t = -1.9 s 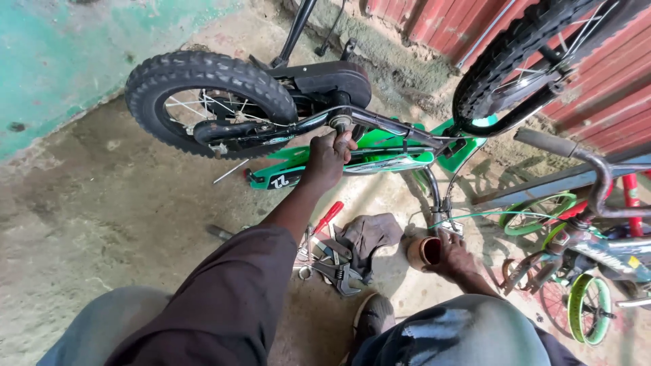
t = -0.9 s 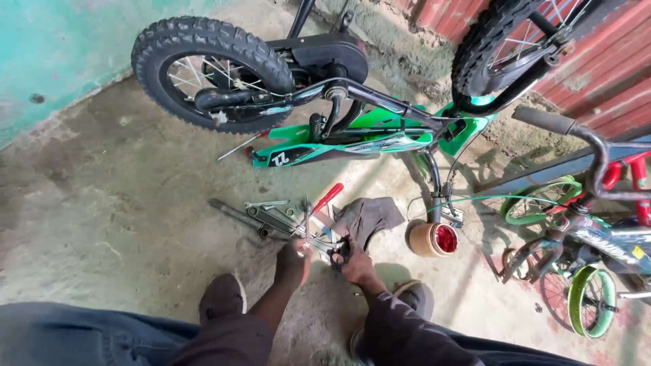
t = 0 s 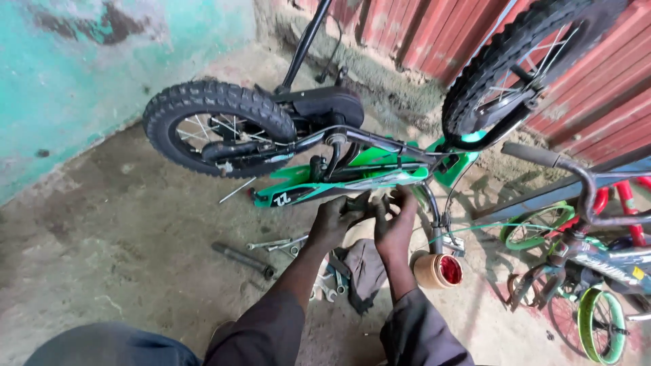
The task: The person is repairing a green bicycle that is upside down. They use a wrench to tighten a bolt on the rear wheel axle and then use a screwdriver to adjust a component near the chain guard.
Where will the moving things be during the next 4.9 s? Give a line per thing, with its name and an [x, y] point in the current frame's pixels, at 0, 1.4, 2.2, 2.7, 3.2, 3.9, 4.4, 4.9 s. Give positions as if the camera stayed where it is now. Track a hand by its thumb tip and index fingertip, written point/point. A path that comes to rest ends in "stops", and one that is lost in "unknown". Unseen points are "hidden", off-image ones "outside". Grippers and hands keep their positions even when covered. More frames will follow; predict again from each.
large adjustable wrench: [374, 206] [345, 158] [351, 141] [353, 133] [351, 132] [348, 130] stops
left hand: [362, 215]/[358, 214] [331, 156]/[322, 165] [330, 163]/[319, 171] [326, 158]/[314, 161] [320, 160]/[314, 164] [322, 157]/[309, 160] [315, 155]/[317, 156] [308, 156]/[306, 169]
right hand: [375, 197]/[396, 186] [336, 170]/[335, 187] [339, 167]/[343, 173] [336, 165]/[336, 165] [336, 162]/[333, 169] [341, 163]/[343, 171] [340, 164]/[341, 175] [342, 164]/[340, 178]

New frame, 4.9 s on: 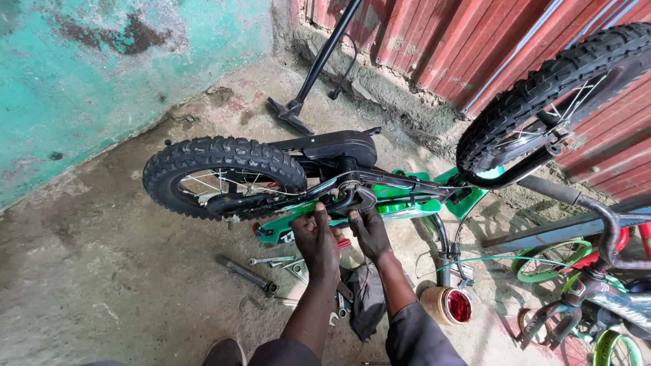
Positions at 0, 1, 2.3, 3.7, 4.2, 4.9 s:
left hand: [317, 205]/[315, 215] [305, 215]/[327, 213] [308, 205]/[323, 209] [310, 204]/[332, 214] [324, 202]/[335, 212] [321, 206]/[321, 212]
right hand: [352, 209]/[350, 223] [357, 218]/[356, 229] [352, 212]/[351, 227] [356, 215]/[353, 224] [357, 208]/[355, 209] [366, 212]/[373, 201]

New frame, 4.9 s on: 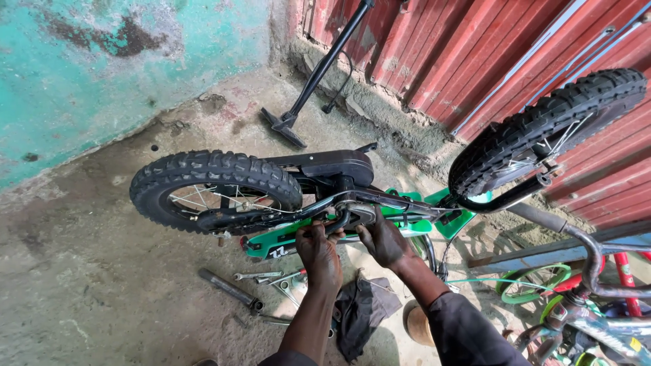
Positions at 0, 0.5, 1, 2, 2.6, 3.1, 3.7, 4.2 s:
large adjustable wrench: [362, 215] [363, 213] [358, 210] [406, 212] [361, 221] [360, 215] [358, 214] [357, 219]
left hand: [316, 220]/[315, 226] [334, 248]/[313, 257] [321, 207]/[314, 186] [314, 207]/[319, 184] [316, 212]/[320, 188] [314, 222]/[320, 189] stops
right hand: [361, 228]/[368, 217] [360, 225]/[370, 209] [352, 224]/[361, 209] [390, 218]/[398, 201] [351, 230]/[358, 223] [350, 222]/[347, 216] [348, 220]/[349, 212] [347, 220]/[341, 218]

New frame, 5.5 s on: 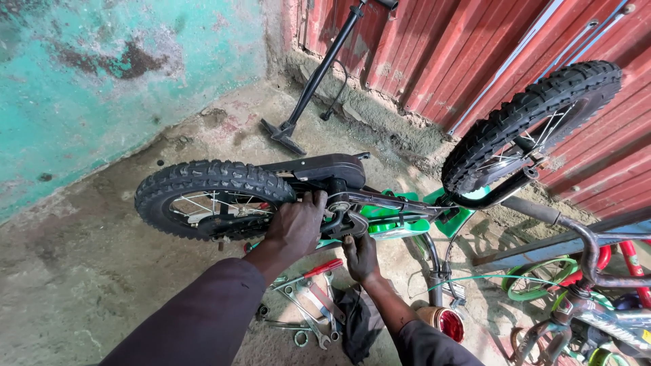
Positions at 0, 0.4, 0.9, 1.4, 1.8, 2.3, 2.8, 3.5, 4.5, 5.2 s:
large adjustable wrench: [355, 226] [352, 225] [352, 223] [353, 222] [353, 220] [354, 219] [393, 215] [382, 219] [356, 226] [357, 234]
left hand: [312, 228]/[315, 194] [313, 229]/[316, 194] [311, 230]/[315, 196] [310, 227]/[316, 197] [310, 226]/[317, 196] [311, 224]/[317, 196] [316, 224]/[318, 196] [335, 231]/[322, 196] [348, 231]/[321, 200] [348, 232]/[319, 201]
right hand: [349, 234]/[345, 240] [347, 234]/[343, 241] [347, 226]/[340, 222] [348, 230]/[341, 221] [346, 227]/[343, 219] [343, 228]/[345, 219] [381, 226]/[390, 208] [371, 227]/[381, 212] [347, 232]/[342, 237] [346, 241]/[358, 239]

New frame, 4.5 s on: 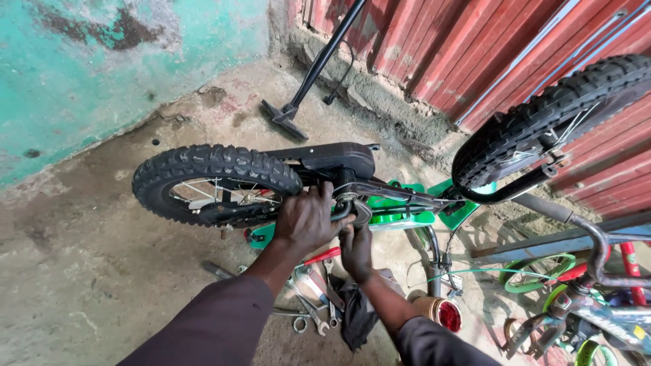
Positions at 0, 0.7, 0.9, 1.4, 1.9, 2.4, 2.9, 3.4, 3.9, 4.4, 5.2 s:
large adjustable wrench: [359, 217] [361, 225] [366, 220] [366, 215] [362, 213] [318, 296] [343, 340] stops
left hand: [350, 222]/[323, 188] [350, 223]/[322, 189] [350, 222]/[322, 188] [351, 220]/[323, 185] [350, 221]/[323, 185] [353, 217]/[321, 179] [331, 228]/[322, 184] [312, 217]/[322, 178] stops
right hand: [348, 222]/[343, 227] [348, 231]/[360, 229] [353, 225]/[361, 217] [356, 221]/[364, 216] [353, 223]/[354, 209] [341, 251]/[329, 251] [341, 197]/[356, 203] [345, 194]/[349, 208] [339, 195]/[336, 212] [347, 196]/[342, 213] [356, 206]/[329, 210]

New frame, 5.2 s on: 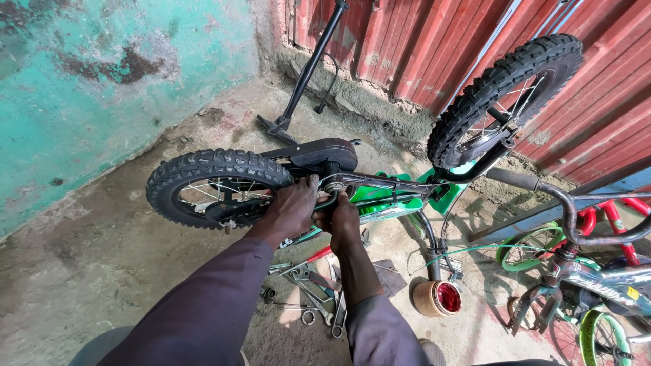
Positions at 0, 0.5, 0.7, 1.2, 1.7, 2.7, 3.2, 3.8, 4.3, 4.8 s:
red-handled screwdriver: [318, 255] [318, 255] [318, 255] [318, 255] [318, 255] [318, 255] [325, 257] [332, 258] [301, 303] [403, 220]
left hand: [306, 214]/[310, 177] [307, 216]/[311, 176] [309, 218]/[311, 176] [308, 216]/[311, 174] [309, 217]/[311, 175] [323, 209]/[321, 182] [354, 251]/[352, 249] [322, 250]/[316, 259] [286, 273]/[283, 281] [332, 199]/[328, 192]
right hand: [346, 195]/[322, 202] [317, 194]/[325, 205] [320, 192]/[339, 195] [319, 194]/[338, 194] [319, 198]/[338, 188] [351, 231]/[350, 234] [320, 271]/[318, 264] [338, 271]/[336, 268] [310, 316]/[316, 321] [438, 227]/[437, 218]

